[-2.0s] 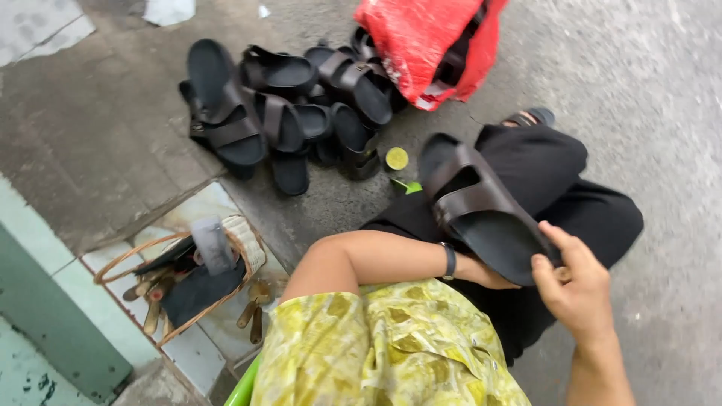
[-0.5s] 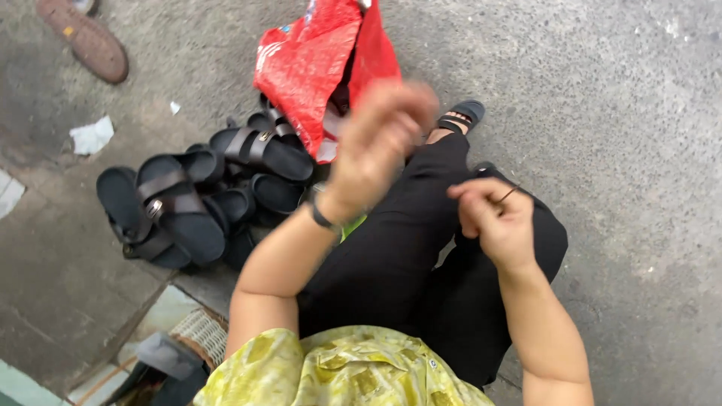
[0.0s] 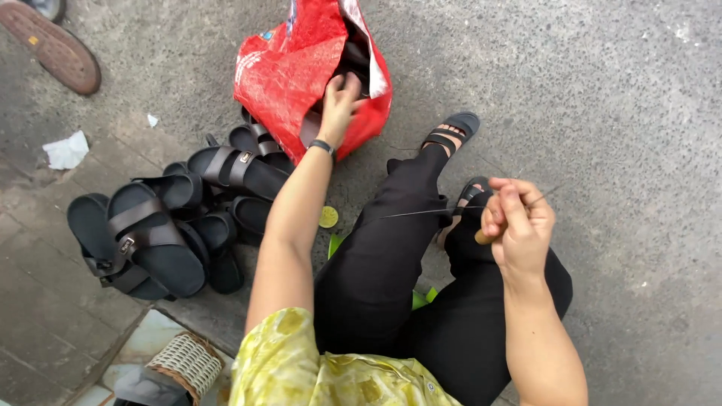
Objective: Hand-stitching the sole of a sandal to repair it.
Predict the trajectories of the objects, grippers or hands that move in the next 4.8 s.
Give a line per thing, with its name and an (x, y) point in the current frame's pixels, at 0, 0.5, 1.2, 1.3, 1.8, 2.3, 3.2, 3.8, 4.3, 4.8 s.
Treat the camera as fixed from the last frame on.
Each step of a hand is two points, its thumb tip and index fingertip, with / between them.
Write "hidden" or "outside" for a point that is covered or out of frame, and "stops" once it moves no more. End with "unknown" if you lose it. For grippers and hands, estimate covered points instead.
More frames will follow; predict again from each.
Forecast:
red plastic bag: (310, 79) (310, 79) (310, 79) (310, 79) (310, 79) (310, 79) (310, 79) (310, 79) (310, 79) (277, 55)
black two-strap sandal with ridged sole: hidden hidden hidden hidden outside (440, 78) (419, 111) stops
black two-strap sandal: hidden hidden hidden hidden (342, 31) (406, 85) (384, 109) stops
pair of black sandals: hidden hidden hidden hidden hidden hidden hidden (345, 48) (347, 47) (317, 33)
wooden-handled stitching awl: (510, 220) (498, 213) (514, 193) (512, 194) (521, 207) (534, 221) (507, 206) (511, 198) (507, 195) (508, 203)
dark stitching thread: (440, 211) (440, 192) (444, 194) (440, 194) (418, 197) (460, 209) (446, 199) (436, 196) stops
left hand: (359, 84)/(346, 78) (350, 107)/(345, 102) (331, 94)/(330, 93) (330, 90)/(329, 86) outside (436, 95)/(414, 79) (360, 99)/(365, 100) (357, 67)/(341, 70) (347, 49)/(347, 65) (322, 63)/(305, 59)
right hand: (509, 188)/(496, 182) (513, 177)/(498, 173) (497, 184)/(487, 180) (495, 182)/(485, 178) (502, 188)/(492, 186) (516, 200)/(504, 196) (488, 194)/(477, 190) (495, 193)/(485, 187) (490, 190)/(481, 186) (487, 193)/(478, 188)

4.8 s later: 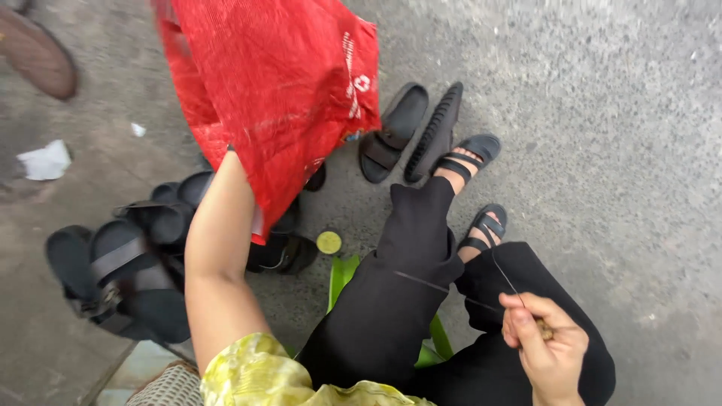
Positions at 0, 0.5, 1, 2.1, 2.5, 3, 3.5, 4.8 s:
red plastic bag: (276, 96) outside outside (301, 128) (305, 128) (311, 154) stops
black two-strap sandal: (393, 132) (393, 132) (393, 132) (393, 132) (393, 132) (392, 126) (334, 176) (308, 203)
pair of black sandals: (325, 63) (250, 53) (334, 79) (343, 147) stops
wooden-handled stitching awl: (543, 329) (561, 378) (578, 396) (574, 380) (586, 399) (604, 404) outside outside
dark stitching thread: (457, 293) (462, 333) (476, 346) (498, 333) (504, 343) (522, 341) (518, 357) (514, 349)
left hand: (329, 88)/(309, 82) (272, 119)/(253, 108) (340, 127)/(313, 128) (291, 224)/(290, 223) (359, 202)/(359, 198) (395, 149)/(391, 141) (342, 193)/(335, 164) (420, 169)/(406, 150)
right hand: (518, 310)/(506, 298) (534, 350)/(523, 339) (556, 367)/(545, 357) (548, 351)/(537, 338) (561, 369)/(550, 358) (573, 381)/(567, 365) (563, 393)/(557, 380) (543, 382)/(532, 370)

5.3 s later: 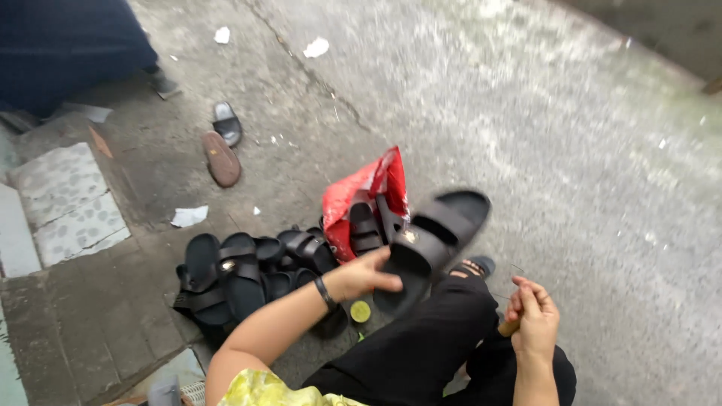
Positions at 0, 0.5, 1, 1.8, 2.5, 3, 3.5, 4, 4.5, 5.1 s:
black two-strap sandal with ridged sole: (432, 246) (440, 386) (445, 405) (412, 351) (432, 332) (449, 349) (420, 378) (434, 327) stops
wooden-handled stitching awl: (510, 325) (526, 323) (569, 388) outside outside outside outside (511, 376) outside outside
dark stitching thread: (460, 238) (497, 298) (541, 317) (472, 353) outside outside (434, 386) (468, 336) (405, 376) (419, 373)
left hand: (400, 285)/(410, 254) outside/(413, 393) outside/(409, 400) outside/(391, 322) (418, 380)/(404, 320) (436, 399)/(430, 346) (419, 398)/(418, 345) (404, 380)/(412, 350) (394, 378)/(386, 366) (411, 389)/(420, 372)
right hand: (523, 282)/(514, 280) (532, 280)/(519, 280) (589, 340)/(571, 334) (502, 377)/(489, 367) outside (512, 208)/(521, 220) outside/(431, 390) (475, 354)/(464, 347) outside/(424, 403) (421, 403)/(428, 380)

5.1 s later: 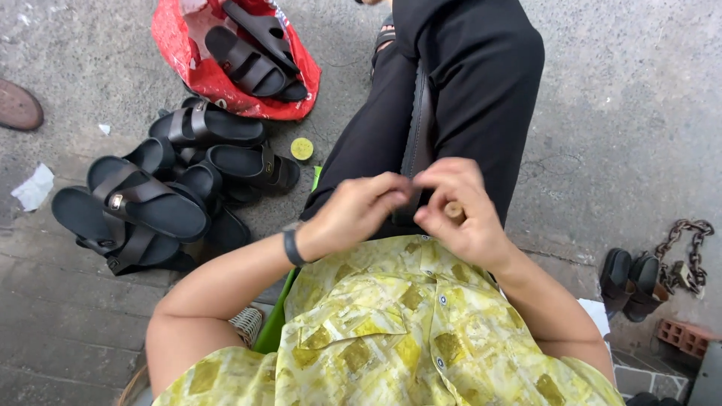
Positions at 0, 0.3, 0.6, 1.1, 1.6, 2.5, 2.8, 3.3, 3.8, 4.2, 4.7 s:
black two-strap sandal with ridged sole: (420, 135) (420, 135) (420, 135) (420, 132) (421, 125) (431, 123) (422, 129) stops
wooden-handled stitching awl: (453, 210) (427, 228) (423, 222) (442, 224) (411, 213) (437, 225) (414, 221) (394, 204) (408, 213) (407, 213) hidden
dark stitching thread: (411, 184) (383, 207) (376, 196) (392, 195) (334, 200) (334, 199) (317, 199) (380, 199) (376, 214) (385, 214) (464, 215)
left hand: (406, 203)/(413, 183) (372, 210)/(370, 184) (389, 218)/(383, 164) (402, 220)/(406, 171) (403, 221)/(407, 173) (409, 223)/(413, 178) (394, 217)/(396, 178) (377, 202)/(375, 200) (360, 229)/(361, 232) (371, 230)/(372, 230) (359, 200)/(360, 197)
right hand: (420, 212)/(423, 187) (432, 234)/(421, 214) (432, 234)/(413, 210) (442, 231)/(418, 212) (424, 224)/(415, 209) (432, 232)/(416, 212) (423, 229)/(421, 207) (398, 208)/(394, 202) (415, 226)/(413, 210) (417, 229)/(413, 209) outside

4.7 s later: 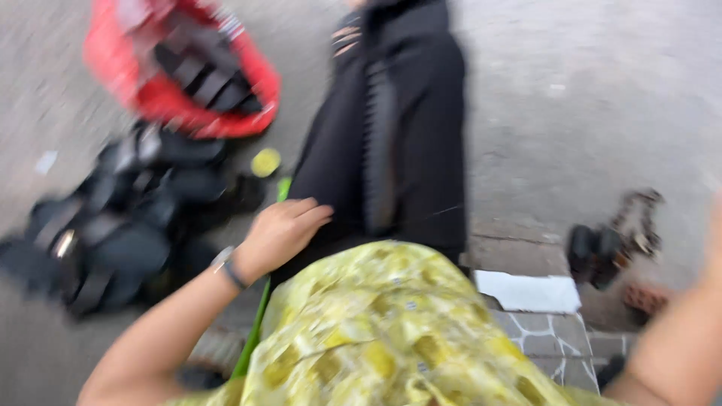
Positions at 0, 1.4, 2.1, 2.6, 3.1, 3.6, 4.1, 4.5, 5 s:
wooden-handled stitching awl: hidden (411, 226) (383, 219) (380, 219) (402, 236) (411, 238) (415, 244) (418, 248) (411, 235)
dark stitching thread: (434, 213) (310, 197) (308, 201) (296, 208) (312, 205) (315, 200) (419, 221) (398, 244) (381, 233)
left hand: (324, 222)/(325, 218) (373, 224)/(372, 183) (370, 228)/(358, 209) (370, 224)/(369, 206) (377, 237)/(377, 231) (388, 250)/(379, 249) (371, 232)/(351, 211) (361, 207)/(359, 224) (371, 235)/(343, 200)
right hand: (705, 179)/(703, 172) (412, 231)/(387, 215) (390, 232)/(391, 217) (393, 233)/(390, 217) (409, 247)/(398, 228) (390, 244)/(385, 229) (633, 227)/(620, 220) (410, 250)/(400, 240) (398, 240)/(391, 233)

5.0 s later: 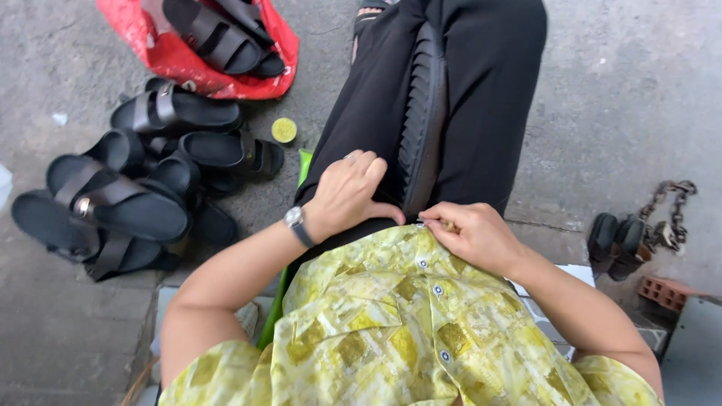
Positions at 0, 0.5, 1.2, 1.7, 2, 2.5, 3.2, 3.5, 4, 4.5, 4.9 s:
wooden-handled stitching awl: (444, 224) (444, 216) (418, 206) (434, 212) (416, 207) (430, 213) (469, 209) (463, 219) (451, 236) (453, 218) (449, 216)
dark stitching thread: (412, 220) (343, 169) (339, 170) (331, 169) (388, 197) (405, 195) (439, 210) (470, 197) (481, 208) (492, 203) (359, 145)
left hand: (401, 221)/(373, 182) (401, 210)/(403, 161) (411, 217)/(417, 165) (405, 216)/(411, 167) (402, 222)/(387, 202) (406, 214)/(405, 188) (408, 224)/(400, 228) (407, 228)/(399, 216) (401, 149)/(416, 179) (386, 170)/(396, 127) (409, 214)/(423, 154)
right hand: (430, 229)/(423, 220) (446, 228)/(423, 204) (424, 218)/(425, 199) (431, 220)/(421, 203) (424, 218)/(424, 199) (445, 223)/(435, 204) (481, 218)/(477, 212) (654, 178)/(638, 177) (433, 235)/(423, 228) (451, 223)/(427, 202) (451, 223)/(427, 200)

